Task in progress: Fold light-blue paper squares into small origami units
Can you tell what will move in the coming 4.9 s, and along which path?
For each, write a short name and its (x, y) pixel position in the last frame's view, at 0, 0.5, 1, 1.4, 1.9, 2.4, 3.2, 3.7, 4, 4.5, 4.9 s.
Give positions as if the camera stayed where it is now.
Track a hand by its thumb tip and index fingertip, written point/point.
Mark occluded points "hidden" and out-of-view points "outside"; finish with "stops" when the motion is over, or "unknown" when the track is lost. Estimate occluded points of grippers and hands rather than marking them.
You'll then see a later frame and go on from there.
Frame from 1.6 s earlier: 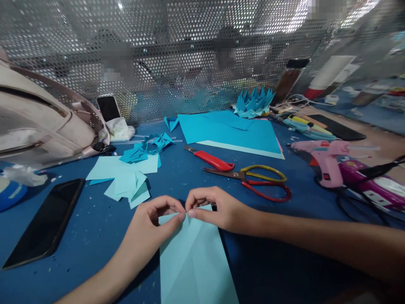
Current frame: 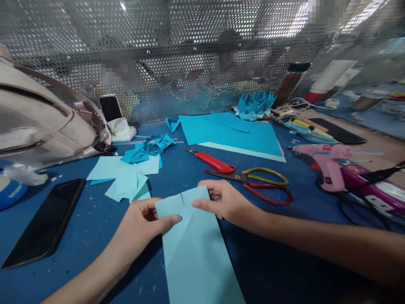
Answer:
light-blue paper piece: (196, 249) (199, 251) (198, 252) (198, 252) (193, 247) (195, 249) (188, 242) (187, 242) (185, 236) stops
left hand: (182, 214)/(177, 214) (180, 209)/(171, 220) (182, 214)/(178, 217) (183, 216)/(177, 221) (184, 215)/(182, 210) (186, 216)/(182, 218) (186, 216)/(185, 208) (185, 213)/(182, 212) (184, 213)/(183, 208) (181, 208)/(179, 207) (182, 211)/(177, 216)
right hand: (190, 212)/(199, 204) (190, 214)/(200, 208) (188, 218)/(200, 210) (190, 217)/(204, 212) (190, 213)/(191, 205) (187, 219)/(200, 213) (189, 209)/(190, 204) (189, 213)/(191, 207) (190, 209)/(186, 202) stops

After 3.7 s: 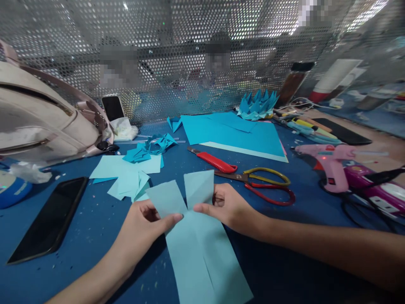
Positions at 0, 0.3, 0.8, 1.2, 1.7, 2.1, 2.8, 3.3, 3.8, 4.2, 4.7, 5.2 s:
light-blue paper piece: (189, 241) (186, 235) (186, 232) (185, 232) (180, 229) (181, 221) (178, 215) (173, 215) (171, 211) (178, 215) (195, 261) (225, 243)
light-blue paper strip: hidden hidden hidden hidden hidden hidden hidden (208, 217) (206, 188) (203, 173) stops
left hand: (186, 212)/(183, 211) (185, 212)/(184, 207) (182, 207)/(180, 206) (183, 210)/(179, 215) (183, 211)/(182, 208) (185, 213)/(184, 207) (183, 209)/(182, 207) (183, 212)/(183, 210) (181, 204)/(178, 191) (189, 218)/(186, 200) (193, 262)/(190, 250) (175, 229)/(177, 220)
right hand: (190, 212)/(192, 206) (191, 208)/(188, 201) (191, 212)/(188, 203) (190, 212)/(186, 202) (191, 212)/(190, 205) (192, 207)/(188, 200) (192, 204)/(186, 195) (190, 211)/(191, 205) (196, 190)/(193, 170) (207, 162)/(192, 139) (226, 282)/(220, 236) (234, 244)/(240, 231)

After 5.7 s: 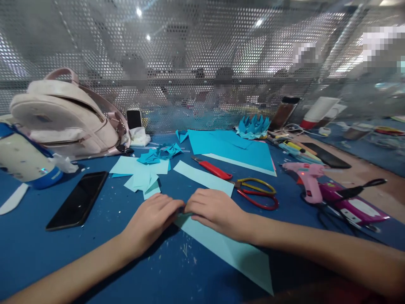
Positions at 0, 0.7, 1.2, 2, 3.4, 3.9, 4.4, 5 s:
light-blue paper piece: (221, 243) (210, 233) (210, 228) stops
left hand: (176, 211)/(184, 208) (163, 220)/(171, 218) (169, 229)/(180, 221) (171, 243)/(180, 228) unknown
right hand: (190, 216)/(187, 213) (192, 223)/(183, 226) (189, 215)/(183, 215) (189, 216)/(185, 217) (189, 221)/(182, 221) stops

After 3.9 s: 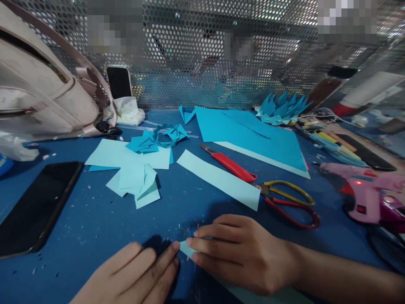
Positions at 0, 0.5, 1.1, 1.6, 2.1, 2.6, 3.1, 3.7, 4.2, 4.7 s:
light-blue paper piece: (244, 294) (244, 294) (243, 293) (244, 294) (242, 290) (244, 298) outside (243, 294) (240, 291) (245, 297)
right hand: (207, 269)/(195, 258) (208, 269)/(194, 258) (208, 270)/(195, 257) (208, 269)/(195, 258) (208, 273)/(195, 259) (201, 288)/(182, 247) (196, 286)/(179, 249) (197, 274)/(183, 256) (197, 273)/(183, 257) (198, 287)/(183, 256)

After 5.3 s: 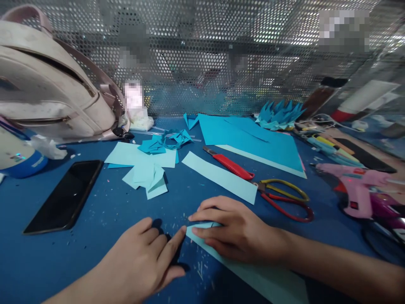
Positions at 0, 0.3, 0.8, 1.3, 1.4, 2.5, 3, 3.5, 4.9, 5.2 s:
light-blue paper piece: (247, 272) (245, 271) (245, 272) (241, 270) (240, 269) (239, 264) (243, 274) (236, 260) (255, 295) (218, 293)
left hand: (183, 265)/(186, 230) (184, 268)/(191, 235) (184, 270)/(193, 239) (186, 271)/(195, 239) (186, 270)/(194, 239) (186, 270)/(194, 238) (183, 265)/(190, 241) (183, 264)/(195, 239) (181, 226)/(180, 221) (190, 225)/(189, 225)
right hand: (206, 242)/(194, 235) (205, 241)/(195, 235) (210, 246)/(197, 237) (210, 247)/(197, 238) (209, 245)/(197, 236) (208, 244)/(196, 239) (201, 265)/(182, 231) (229, 234)/(212, 220) (208, 233)/(206, 230) (211, 230)/(207, 228)

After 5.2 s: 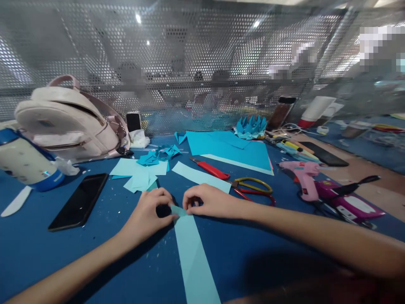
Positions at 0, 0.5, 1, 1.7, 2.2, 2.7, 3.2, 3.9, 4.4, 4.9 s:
light-blue paper piece: (194, 258) (190, 240) (191, 238) (189, 238) (195, 258) (193, 252) (196, 238) (192, 236) (194, 234) (192, 231)
left hand: (174, 213)/(174, 213) (174, 211)/(180, 218) (174, 229)/(182, 230) (161, 241)/(182, 237) (182, 239)/(185, 198) (180, 204)/(183, 189) (184, 206)/(180, 181) (174, 206)/(181, 190) (173, 216)/(183, 215) (176, 235)/(183, 225)
right hand: (189, 213)/(187, 213) (191, 211)/(192, 215) (187, 238)/(178, 215) (197, 232)/(191, 213) (190, 223)/(189, 209) (186, 210)/(188, 204) (187, 207)/(187, 198) (192, 206)/(188, 202) (199, 211)/(189, 210) (196, 214)/(200, 214)

